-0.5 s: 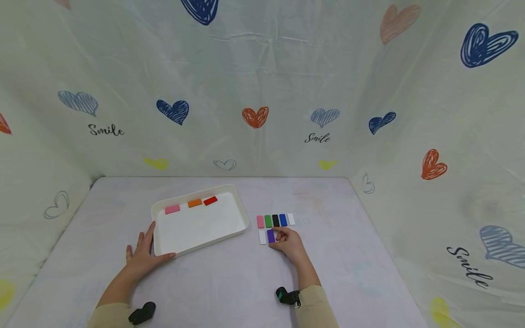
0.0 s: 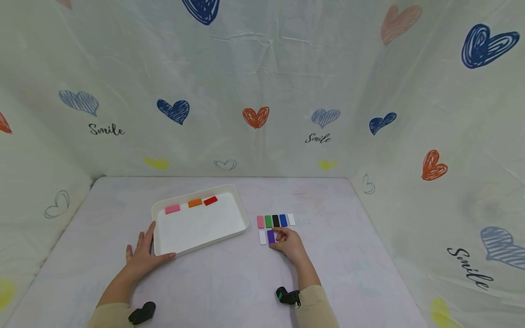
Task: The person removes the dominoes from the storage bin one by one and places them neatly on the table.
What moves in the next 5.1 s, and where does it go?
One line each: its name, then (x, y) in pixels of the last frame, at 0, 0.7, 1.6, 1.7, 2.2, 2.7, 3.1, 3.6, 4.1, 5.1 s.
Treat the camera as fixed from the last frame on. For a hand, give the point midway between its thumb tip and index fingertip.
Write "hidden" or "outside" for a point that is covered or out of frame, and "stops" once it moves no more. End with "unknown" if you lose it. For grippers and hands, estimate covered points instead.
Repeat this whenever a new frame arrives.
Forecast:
right hand: (268, 240) (268, 239) (268, 237) (267, 233) (233, 219) (210, 213) (203, 208) (201, 203) (201, 207) (204, 208)

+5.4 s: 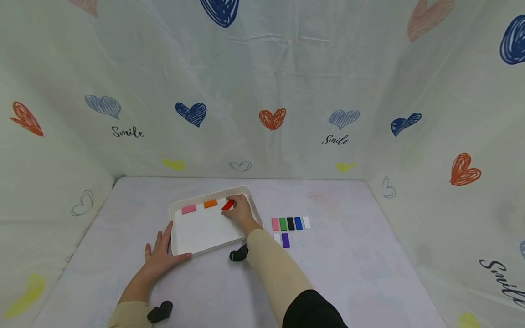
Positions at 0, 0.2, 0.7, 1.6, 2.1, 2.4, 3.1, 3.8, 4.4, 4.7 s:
red domino: (227, 206) (227, 206) (225, 215) (238, 219) (257, 230) (275, 230) (294, 236) stops
right hand: (220, 207) (219, 209) (216, 217) (231, 220) (253, 230) (271, 232) (290, 238) stops

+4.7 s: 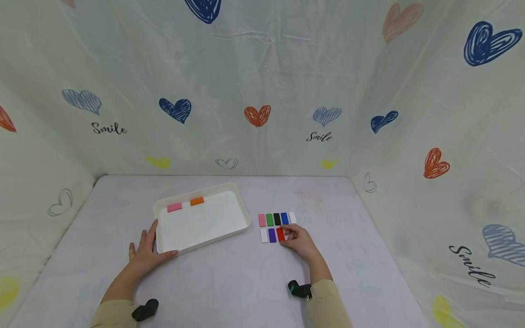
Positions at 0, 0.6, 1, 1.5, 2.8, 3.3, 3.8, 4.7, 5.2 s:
orange domino: (197, 201) (197, 201) (197, 201) (197, 201) (197, 201) (197, 201) (194, 202) (196, 212) (195, 216)
right hand: (278, 236) (278, 237) (278, 236) (271, 230) (191, 212) (186, 210) (188, 210) (189, 217) (189, 219)

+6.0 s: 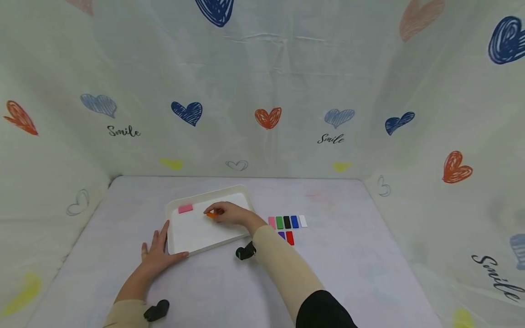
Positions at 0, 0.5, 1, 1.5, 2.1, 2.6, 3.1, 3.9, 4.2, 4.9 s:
orange domino: (212, 215) (220, 216) (238, 215) (260, 220) (289, 227) (301, 233) (301, 236) stops
right hand: (205, 219) (213, 220) (232, 218) (254, 222) (283, 230) (295, 236) (295, 239) stops

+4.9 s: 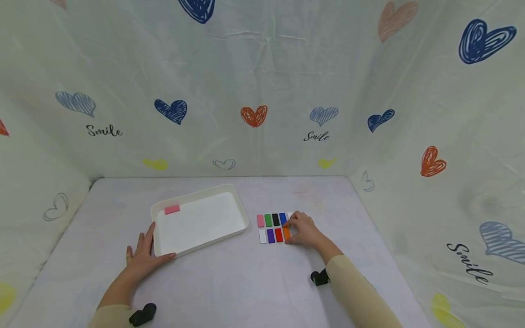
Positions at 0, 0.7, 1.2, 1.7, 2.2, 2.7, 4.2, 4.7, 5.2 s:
pink domino: (172, 210) (172, 210) (172, 210) (172, 210) (172, 210) (172, 210) (171, 216) (175, 217) (177, 220)
right hand: (282, 238) (273, 217) (232, 217) (196, 223) (174, 222) (165, 217) (166, 222) (165, 221) (168, 224)

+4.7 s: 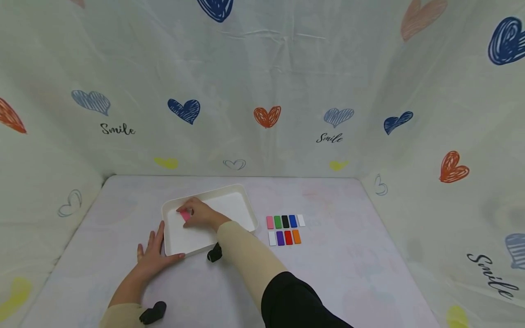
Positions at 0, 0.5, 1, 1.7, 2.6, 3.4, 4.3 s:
pink domino: (185, 216) (187, 219) (192, 221) (211, 215) (254, 215) (295, 223) (308, 234)
right hand: (175, 220) (179, 223) (182, 226) (203, 219) (247, 217) (290, 225) (303, 237)

